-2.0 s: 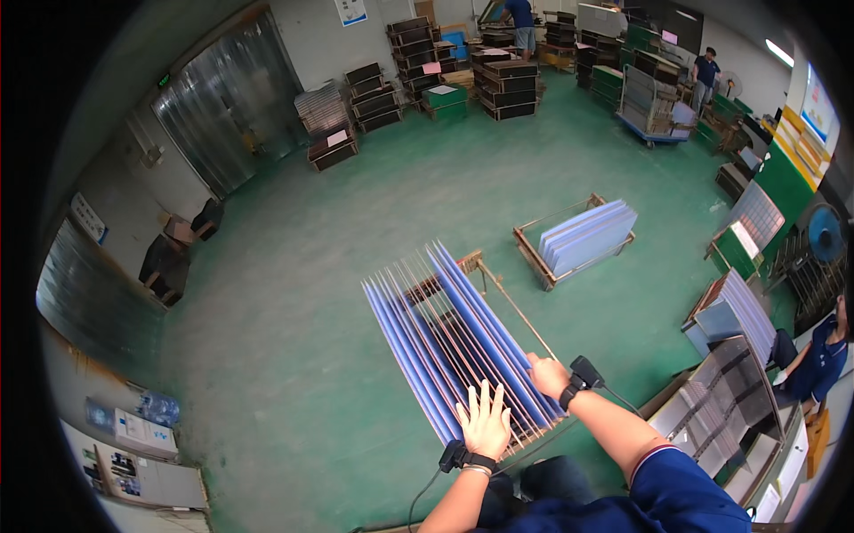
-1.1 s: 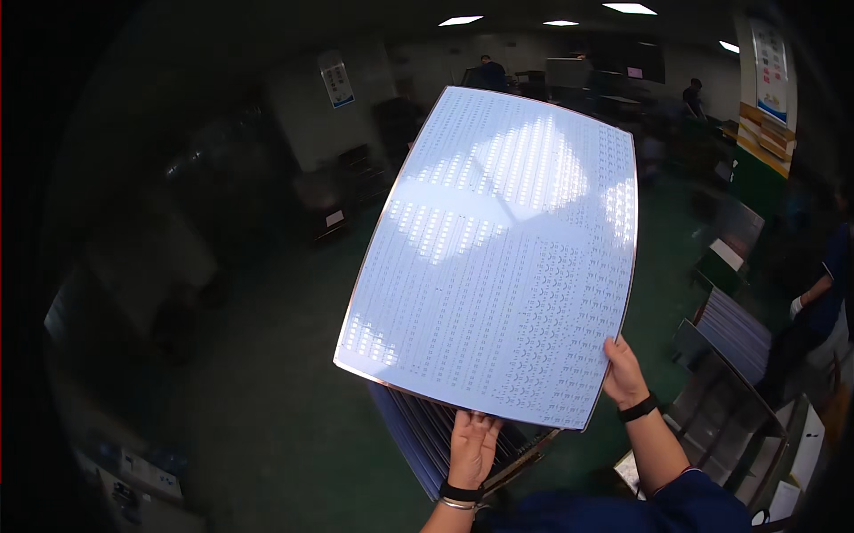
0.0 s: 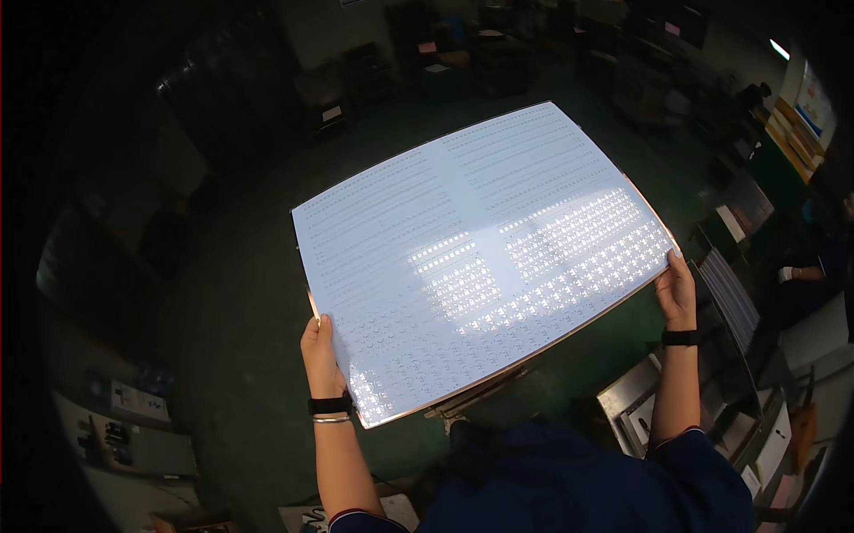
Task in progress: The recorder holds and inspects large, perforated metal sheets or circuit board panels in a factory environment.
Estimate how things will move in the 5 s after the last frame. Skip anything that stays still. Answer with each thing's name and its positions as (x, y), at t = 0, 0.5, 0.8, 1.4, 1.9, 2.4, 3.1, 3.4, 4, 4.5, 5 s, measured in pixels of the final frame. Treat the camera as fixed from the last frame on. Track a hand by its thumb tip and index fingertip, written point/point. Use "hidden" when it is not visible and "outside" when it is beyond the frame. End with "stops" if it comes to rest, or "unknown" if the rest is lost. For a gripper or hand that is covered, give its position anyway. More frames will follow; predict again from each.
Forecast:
light blue patterned circuit board panel: (480, 253) (483, 256) (479, 253) (476, 264) (496, 262) (502, 237) (539, 270) (533, 279) (533, 294) (535, 296) (542, 277)
left hand: (324, 314)/(339, 313) (324, 315)/(338, 313) (324, 313)/(337, 314) (303, 331)/(325, 332) (305, 335)/(324, 334) (303, 325)/(308, 317) (356, 307)/(375, 292) (372, 312)/(379, 292) (379, 305)/(386, 287) (384, 308)/(389, 287) (367, 318)/(366, 298)
right hand: (673, 250)/(662, 237) (665, 253)/(655, 239) (662, 259)/(653, 245) (653, 258)/(647, 271) (655, 256)/(645, 262) (683, 239)/(673, 229) (693, 237)/(682, 215) (694, 242)/(681, 223) (712, 269)/(703, 251) (713, 278)/(705, 256) (715, 270)/(704, 250)

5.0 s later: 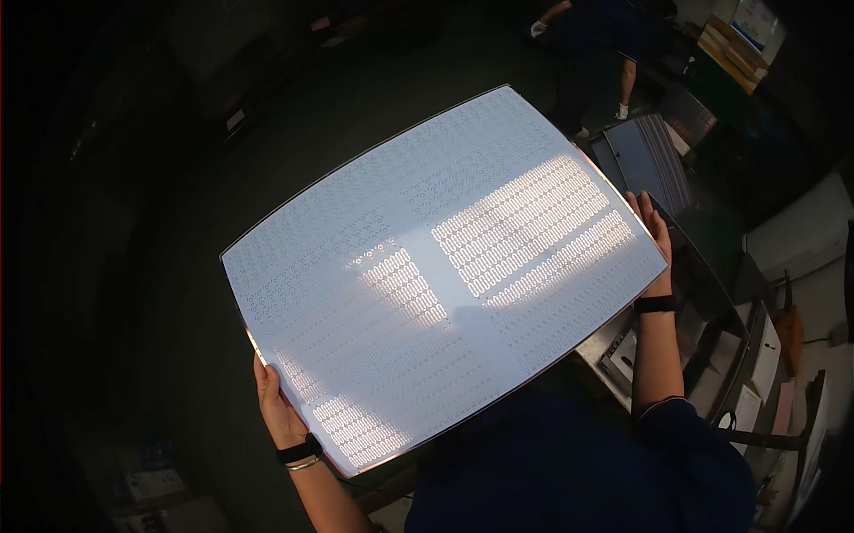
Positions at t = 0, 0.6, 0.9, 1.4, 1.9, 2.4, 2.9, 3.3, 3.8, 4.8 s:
light blue patterned circuit board panel: (440, 273) (436, 263) (430, 259) (438, 257) (445, 279) (453, 287) (465, 279) (510, 269) (547, 248) (626, 224)
left hand: (270, 365)/(265, 340) (257, 370)/(251, 351) (261, 372)/(254, 349) (263, 368)/(256, 342) (275, 361)/(270, 331) (276, 361)/(273, 329) (273, 358)/(272, 333) (294, 370)/(290, 346) (305, 362)/(305, 336) (438, 301)/(422, 276)
right hand: (657, 215)/(640, 193) (643, 224)/(616, 208) (624, 257)/(612, 245) (635, 253)/(625, 246) (636, 266)/(628, 251) (639, 276)/(631, 259) (651, 269)/(641, 257) (672, 261)/(660, 250) (694, 237)/(678, 228) (715, 184)/(702, 170)

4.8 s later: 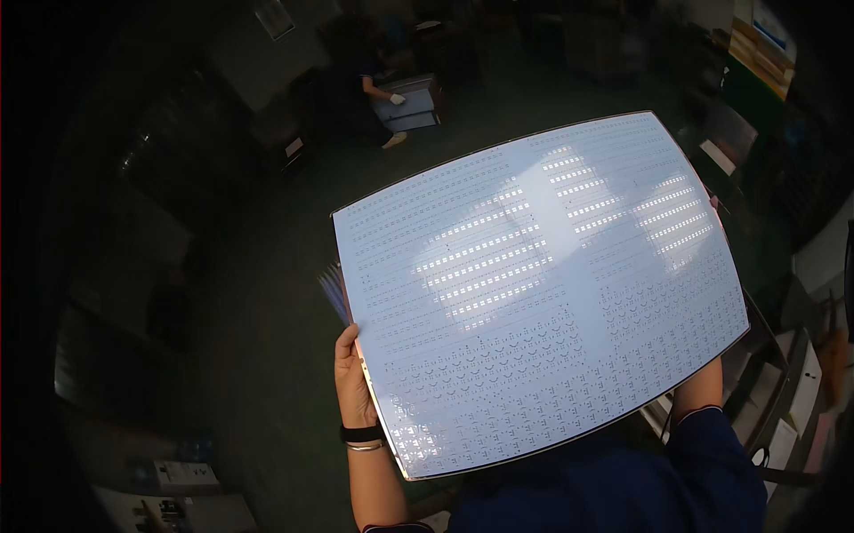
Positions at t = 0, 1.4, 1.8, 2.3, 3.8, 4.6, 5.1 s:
light blue patterned circuit board panel: (540, 286) (437, 182) (519, 111) hidden hidden hidden hidden
left hand: (366, 344)/(359, 326) (423, 310)/(426, 307) (412, 278)/(400, 264) (522, 73)/(518, 35) unknown
right hand: (703, 220)/(686, 205) (547, 224)/(540, 186) (698, 118)/(686, 81) unknown

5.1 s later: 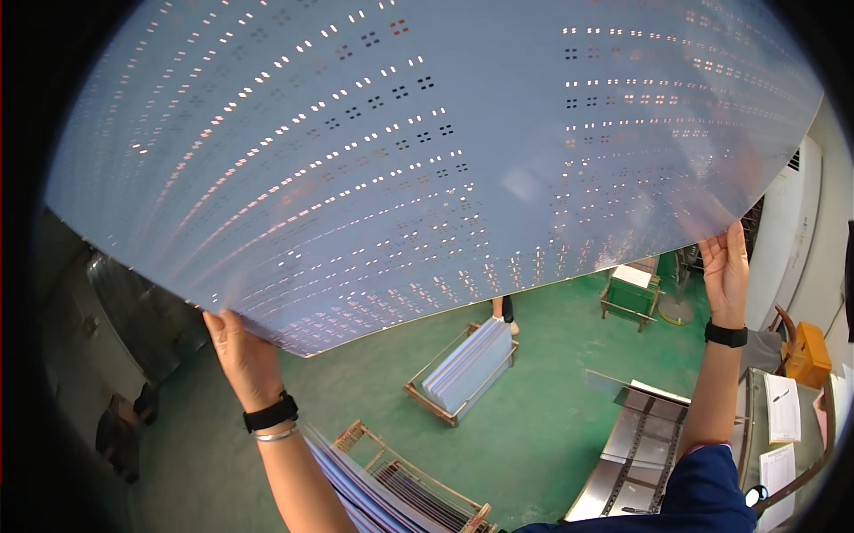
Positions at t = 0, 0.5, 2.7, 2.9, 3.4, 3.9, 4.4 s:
light blue patterned circuit board panel: (440, 133) (445, 298) (349, 447) (348, 451) (375, 465) (387, 484) hidden
light blue patterned circuit board panel: hidden hidden hidden hidden (355, 474) (328, 480) (333, 450)
left hand: (226, 310)/(219, 281) (421, 411)/(429, 397) (393, 501)/(390, 502) (403, 498)/(391, 503) (403, 502)/(398, 503) (300, 497)/(299, 495) (246, 525)/outside
right hand: (736, 228)/(726, 211) (562, 357)/(571, 326) (374, 450)/(361, 432) (374, 456)/(360, 438) (408, 478)/(401, 464) (418, 471)/(412, 459) (421, 410)/(408, 409)

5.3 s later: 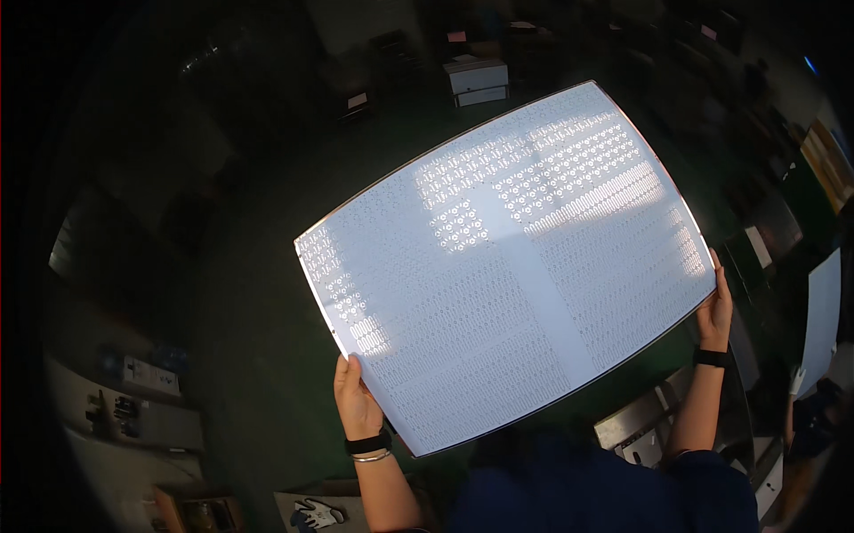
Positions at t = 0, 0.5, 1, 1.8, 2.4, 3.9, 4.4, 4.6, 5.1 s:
light blue patterned circuit board panel: (507, 260) (518, 283) (513, 276) (522, 298) (535, 315) (537, 302) (542, 298) (542, 300) (538, 249)
left hand: (352, 357)/(360, 341) (345, 350)/(354, 339) (334, 345)/(344, 336) (333, 351)/(344, 351) (337, 355)/(341, 341) (392, 322)/(402, 303) (395, 317)/(404, 299) (393, 318)/(402, 301) (369, 305)/(371, 277)
right hand: (722, 267)/(707, 249) (722, 281)/(708, 261) (716, 284)/(697, 274) (708, 290)/(700, 287) (711, 298)/(705, 286) (726, 306)/(720, 295) (722, 307)/(716, 297) (721, 306)/(713, 295) (727, 291)/(717, 278)

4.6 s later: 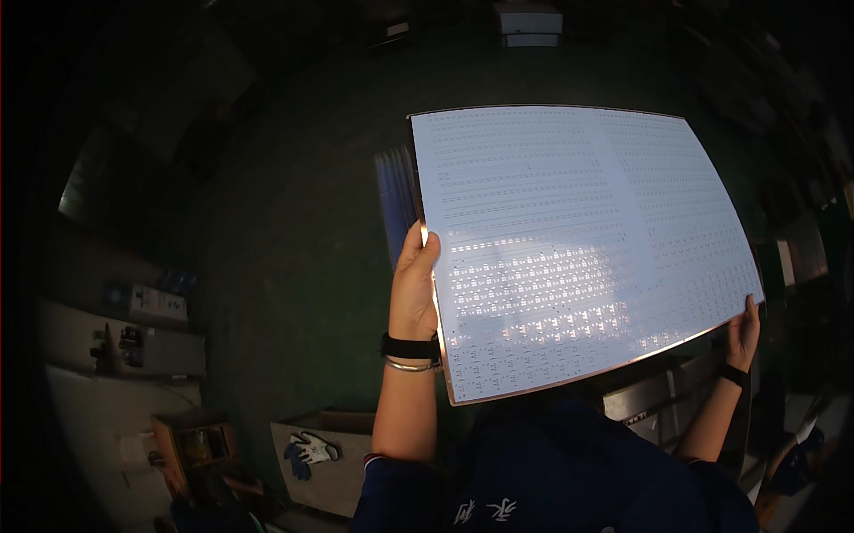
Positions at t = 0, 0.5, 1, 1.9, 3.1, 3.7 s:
light blue patterned circuit board panel: (584, 243) (590, 188) (562, 57) (654, 121) (667, 194) (662, 163)
left hand: (432, 232)/(444, 216) (412, 210)/(417, 182) (220, 152)/(194, 88) (366, 177)/(361, 143) (408, 221)/(405, 200) (414, 217)/(409, 191)
right hand: (752, 297)/(746, 283) (760, 284)/(752, 267) (814, 240)/(809, 226) (800, 285)/(798, 260) (771, 328)/(769, 303) (767, 331)/(768, 312)

